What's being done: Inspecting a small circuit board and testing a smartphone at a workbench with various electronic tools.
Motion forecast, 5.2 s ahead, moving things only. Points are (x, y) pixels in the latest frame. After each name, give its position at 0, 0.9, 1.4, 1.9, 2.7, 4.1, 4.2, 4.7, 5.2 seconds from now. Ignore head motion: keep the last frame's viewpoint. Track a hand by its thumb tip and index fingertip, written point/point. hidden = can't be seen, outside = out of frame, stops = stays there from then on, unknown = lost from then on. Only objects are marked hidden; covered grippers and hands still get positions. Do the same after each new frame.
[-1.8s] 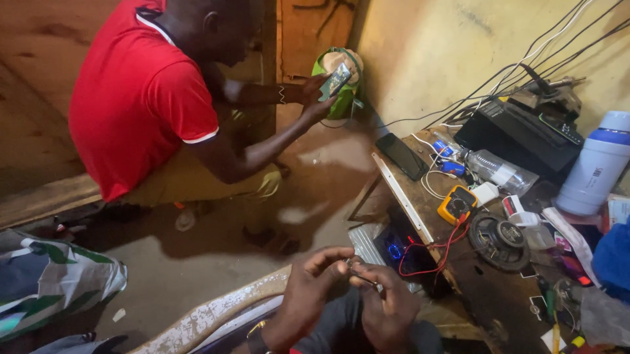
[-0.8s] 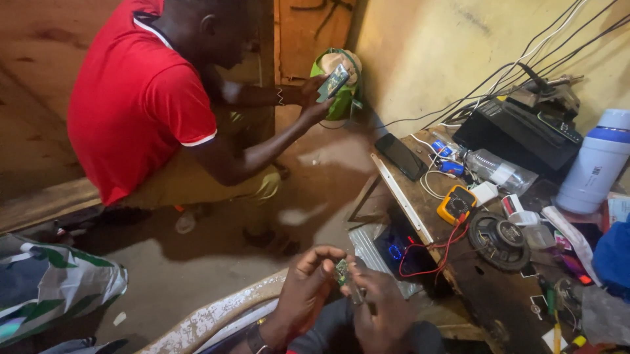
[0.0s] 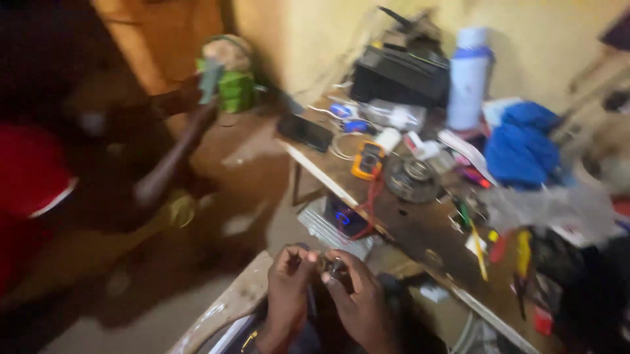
small green circuit board: (324, 264) (449, 260) (431, 246) stops
metal tweezers: (336, 268) (465, 268) hidden hidden hidden hidden hidden hidden hidden
smartphone with light blue back: hidden hidden hidden outside outside (280, 206) (283, 212) (287, 240) (313, 256)
left hand: (315, 254)/(309, 260) (439, 255)/(445, 250) (399, 258)/(397, 263) (316, 234)/(320, 243) (50, 114)/(76, 99) (219, 233)/(238, 218) (224, 240)/(246, 230) (243, 274)/(272, 238) (250, 285)/(293, 253)
right hand: (329, 276)/(332, 254) (454, 262)/(463, 257) (439, 275)/(439, 268) (346, 258)/(337, 251) (122, 8)/(116, 20) (334, 164)/(315, 168) (336, 180)/(337, 153) (300, 262)/(258, 214) (338, 271)/(271, 231)

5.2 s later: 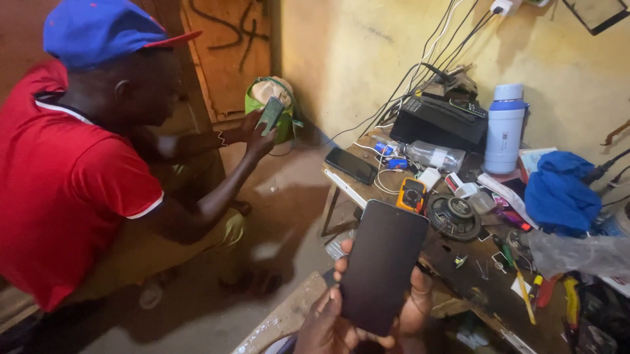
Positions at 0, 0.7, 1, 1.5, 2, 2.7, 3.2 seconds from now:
smartphone with light blue back: (381, 266) (392, 276) (392, 276) (392, 279) (388, 280) (396, 283) (399, 283)
left hand: (337, 291)/(360, 266) (343, 293)/(368, 276) (344, 295)/(368, 277) (345, 297)/(375, 281) (346, 294)/(367, 277) (353, 300)/(373, 280) (357, 302)/(375, 281)
right hand: (416, 274)/(349, 246) (427, 280)/(356, 253) (426, 281)/(355, 254) (424, 286)/(356, 256) (421, 284)/(378, 269) (428, 287)/(365, 260) (430, 289)/(367, 262)

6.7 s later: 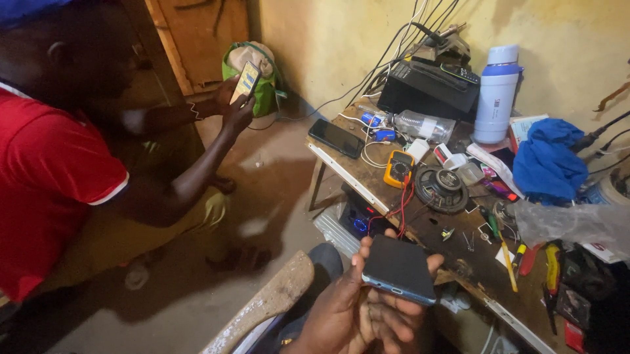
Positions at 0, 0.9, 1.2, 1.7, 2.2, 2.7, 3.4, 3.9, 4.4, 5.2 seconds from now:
smartphone with light blue back: (399, 269) (400, 267) (401, 264) (408, 265) (404, 269) (406, 273) (399, 271) (401, 267) (405, 267) (362, 258)
left hand: (360, 259)/(403, 255) (367, 280)/(374, 263) (360, 270)/(368, 255) (356, 262)/(363, 250) (342, 253)/(352, 255) (343, 256)/(365, 263) (358, 272)/(359, 256) (335, 255)/(361, 263) (343, 264)/(369, 264) (360, 269)/(357, 234)
right hand: (367, 345)/(389, 320) (442, 274)/(416, 250) (440, 277)/(419, 252) (439, 282)/(445, 263) (445, 286)/(456, 258) (453, 290)/(458, 263) (434, 301)/(455, 252) (443, 291)/(453, 254) (447, 278)/(454, 256) (401, 280)/(395, 262)

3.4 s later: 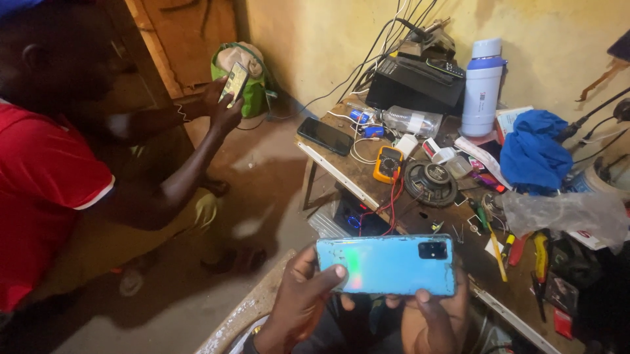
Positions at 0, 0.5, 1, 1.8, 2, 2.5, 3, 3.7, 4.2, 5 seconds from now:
smartphone with light blue back: (386, 265) (388, 262) (392, 261) (351, 255) (351, 260) (339, 251) (309, 190) (285, 174) (288, 172) (273, 174)
left hand: (345, 269)/(347, 253) (322, 252)/(349, 259) (329, 261)/(356, 260) (348, 265)/(345, 231) (346, 266)/(349, 241) (329, 249)/(340, 246) (290, 184)/(334, 187) (263, 173)/(299, 168) (265, 170)/(304, 166) (249, 176)/(286, 164)
right hand: (419, 294)/(441, 245) (429, 284)/(439, 247) (433, 271)/(441, 249) (389, 275)/(384, 257) (367, 279)/(372, 260) (356, 272)/(362, 253) (347, 241)/(351, 227) (315, 202)/(314, 196) (313, 197)/(312, 193) (308, 169)/(307, 160)

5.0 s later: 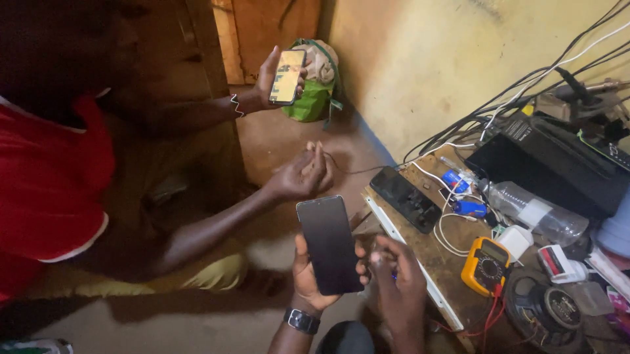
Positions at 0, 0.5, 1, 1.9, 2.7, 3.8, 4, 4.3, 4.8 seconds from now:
smartphone with light blue back: (330, 245) (320, 255) (320, 253) (337, 237) (333, 236) (372, 251) (425, 261) (433, 281) (431, 280)
black charging cable: (364, 170) (364, 170) (358, 225) (365, 216) (365, 205) (434, 306) (456, 339) outside outside
black smartphone: (405, 200) (405, 200) (405, 200) (406, 214) (417, 217) (498, 253) (498, 253) (498, 253) hidden
left hand: (298, 239)/(349, 235) (285, 248)/(341, 248) (287, 248)/(342, 242) (316, 222)/(354, 226) (311, 225)/(354, 226) (346, 236)/(397, 244) (383, 239)/(458, 268) (388, 245)/(459, 266) (386, 244)/(467, 272)
right hand: (379, 257)/(379, 239) (335, 193)/(332, 160) (383, 215)/(382, 202) (379, 221)/(381, 214) (396, 236)/(402, 215) (445, 334)/(426, 346) outside outside outside

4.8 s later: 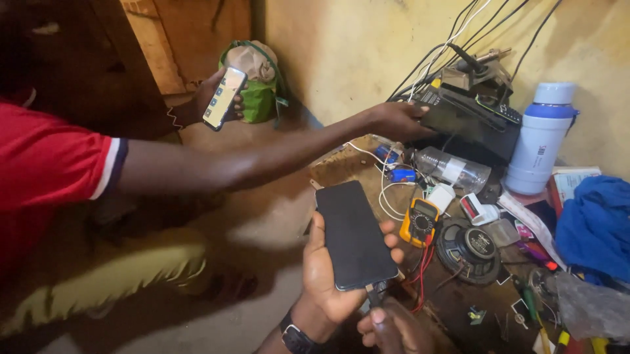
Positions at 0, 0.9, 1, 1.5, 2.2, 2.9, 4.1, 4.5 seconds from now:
smartphone with light blue back: (355, 235) (335, 225) (326, 225) (324, 233) (338, 229) (350, 260) (352, 262) (344, 252)
black charging cable: (375, 298) (368, 295) (367, 291) (372, 290) (371, 297) (342, 315) (341, 319) (345, 310)
left hand: (315, 212)/(382, 222) (293, 214)/(376, 226) (286, 214)/(360, 221) (285, 215)/(337, 217) (299, 213)/(370, 219) (329, 239)/(375, 257) (329, 242)/(370, 257) (317, 235)/(368, 245)
right hand: (380, 311)/(362, 328) (379, 308)/(354, 310) (396, 317)/(361, 300) (403, 324)/(387, 296) (394, 319)/(383, 299) (379, 308)/(374, 292) (367, 309)/(373, 285) (345, 316)/(353, 316)

